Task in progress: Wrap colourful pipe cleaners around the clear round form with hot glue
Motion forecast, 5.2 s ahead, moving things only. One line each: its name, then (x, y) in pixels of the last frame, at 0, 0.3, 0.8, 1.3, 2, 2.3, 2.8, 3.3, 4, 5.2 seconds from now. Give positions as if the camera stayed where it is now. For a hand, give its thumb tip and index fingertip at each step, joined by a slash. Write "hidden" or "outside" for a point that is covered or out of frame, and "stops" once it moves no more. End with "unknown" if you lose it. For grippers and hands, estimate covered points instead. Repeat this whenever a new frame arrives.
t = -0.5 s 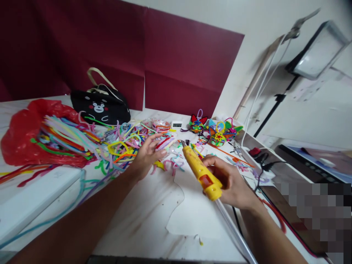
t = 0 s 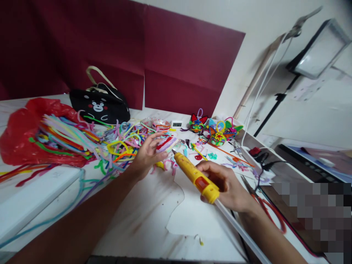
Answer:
yellow hot glue gun: (198, 178) (197, 178) (196, 175) (201, 171) (206, 165) (206, 165) (206, 165) (206, 165) (205, 166) (209, 163)
right hand: (199, 199)/(196, 179) (199, 199)/(196, 180) (197, 195)/(196, 181) (203, 196)/(199, 178) (213, 185)/(201, 180) (214, 184)/(199, 179) (216, 182)/(200, 181) (214, 184)/(201, 178) (213, 186)/(202, 180) (214, 183)/(206, 175)

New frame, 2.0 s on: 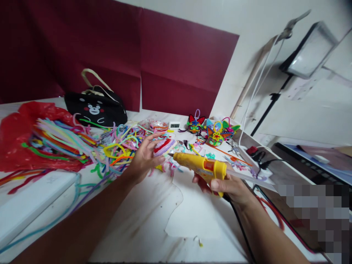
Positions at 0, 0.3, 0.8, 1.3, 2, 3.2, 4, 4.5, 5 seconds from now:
right hand: (210, 186)/(198, 181) (211, 185)/(197, 180) (213, 183)/(197, 182) (211, 185)/(199, 179) (210, 186)/(199, 181) (211, 183)/(203, 176) (210, 188)/(203, 179) (212, 183)/(205, 175) (208, 193)/(202, 181)

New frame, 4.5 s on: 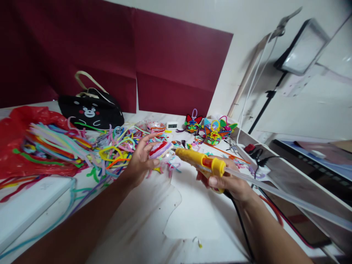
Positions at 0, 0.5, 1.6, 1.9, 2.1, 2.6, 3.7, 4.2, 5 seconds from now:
clear round form wrapped with pipe cleaners: (161, 151) (161, 151) (160, 151) (152, 144) (151, 142) (146, 140) (129, 133) (134, 134) (135, 134)
yellow hot glue gun: (203, 162) (198, 169) (203, 158) (190, 184) (188, 192) (190, 196) stops
pale pink pipe cleaner: hidden hidden hidden hidden hidden hidden (161, 142) (169, 142) (169, 132)
left hand: (161, 162)/(156, 136) (161, 161)/(157, 136) (158, 160)/(154, 135) (150, 151)/(145, 131) (150, 150)/(144, 130) (146, 147)/(139, 129) (131, 137)/(121, 124) (134, 138)/(125, 125) (134, 139)/(128, 124)
right hand: (208, 183)/(202, 175) (204, 193)/(199, 182) (206, 176)/(203, 170) (196, 197)/(195, 183) (196, 202)/(193, 191) (189, 182)/(186, 177) (163, 146)/(164, 146) (178, 145)/(180, 141) (184, 135)/(184, 132)

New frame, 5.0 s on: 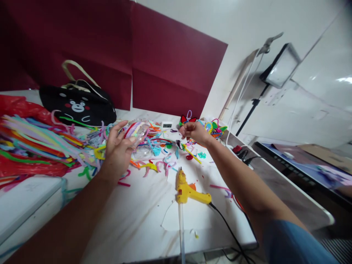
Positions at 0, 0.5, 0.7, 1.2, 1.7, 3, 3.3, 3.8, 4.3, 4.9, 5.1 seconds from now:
clear round form wrapped with pipe cleaners: (136, 133) (144, 136) (141, 136) (148, 144) (162, 160) (173, 166) (172, 164) (173, 164) (172, 161) stops
pale pink pipe cleaner: (168, 132) (176, 126) (173, 130) (176, 131) (177, 138) (203, 158) (203, 154) (193, 163) (191, 167) (194, 163) (192, 166)
left hand: (135, 138)/(129, 123) (141, 144)/(140, 128) (139, 142)/(139, 127) (144, 149)/(148, 130) (162, 169)/(162, 144) (172, 179)/(176, 151) (171, 176)/(174, 149) (174, 174)/(174, 148) (172, 170)/(173, 146) stops
right hand: (182, 135)/(182, 133) (189, 131)/(188, 131) (187, 135)/(184, 133) (186, 132)/(188, 127) (182, 137)/(184, 132) (207, 147)/(211, 143) (210, 154)/(203, 145) (201, 164)/(192, 163) (195, 169)/(188, 168) (197, 164)/(189, 165) (194, 167)/(190, 174)

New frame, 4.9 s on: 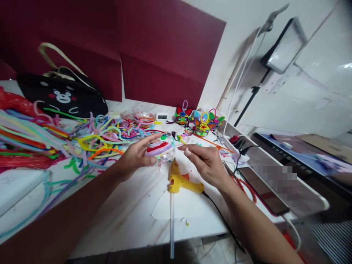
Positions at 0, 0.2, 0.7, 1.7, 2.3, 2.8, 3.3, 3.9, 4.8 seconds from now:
pale pink pipe cleaner: (183, 152) (180, 155) (180, 153) (178, 151) (178, 150) (183, 151) (181, 152) (177, 160) (175, 160)
left hand: (158, 159)/(163, 135) (159, 158)/(162, 135) (159, 159)/(162, 136) (157, 155)/(161, 135) (157, 154)/(160, 134) (156, 154)/(159, 134) (156, 156)/(160, 134) (161, 160)/(161, 135) (150, 148)/(163, 140)
right hand: (186, 152)/(178, 154) (182, 155)/(179, 163) (184, 152)/(181, 155) (183, 152)/(179, 153) (185, 153)/(180, 156) (187, 150)/(189, 162) (190, 153)/(183, 154) (178, 159)/(178, 162) (178, 161)/(176, 160)

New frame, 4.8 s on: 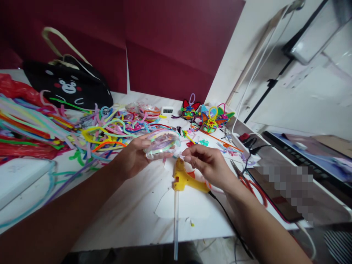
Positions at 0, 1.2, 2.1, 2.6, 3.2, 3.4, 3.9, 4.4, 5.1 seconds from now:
clear round form wrapped with pipe cleaners: (162, 145) (167, 164) (169, 159) (171, 153) stops
pale pink pipe cleaner: (181, 157) (208, 176) (188, 150) (193, 152) (188, 162) (186, 162) (188, 162) (186, 163) (184, 162)
left hand: (155, 143)/(169, 135) (157, 166)/(183, 155) (158, 158)/(183, 146) (170, 162)/(175, 139) (176, 165)/(175, 137) (176, 166)/(176, 137) (176, 166)/(175, 137) (177, 167)/(175, 137) (175, 167)/(172, 135)
right hand: (185, 158)/(183, 157) (193, 159)/(193, 155) (190, 148)/(190, 153) (193, 152)/(194, 156) (184, 164)/(185, 169) (183, 164)/(185, 169) (185, 164)/(186, 168) (184, 166)/(185, 171) (183, 162)/(187, 164)

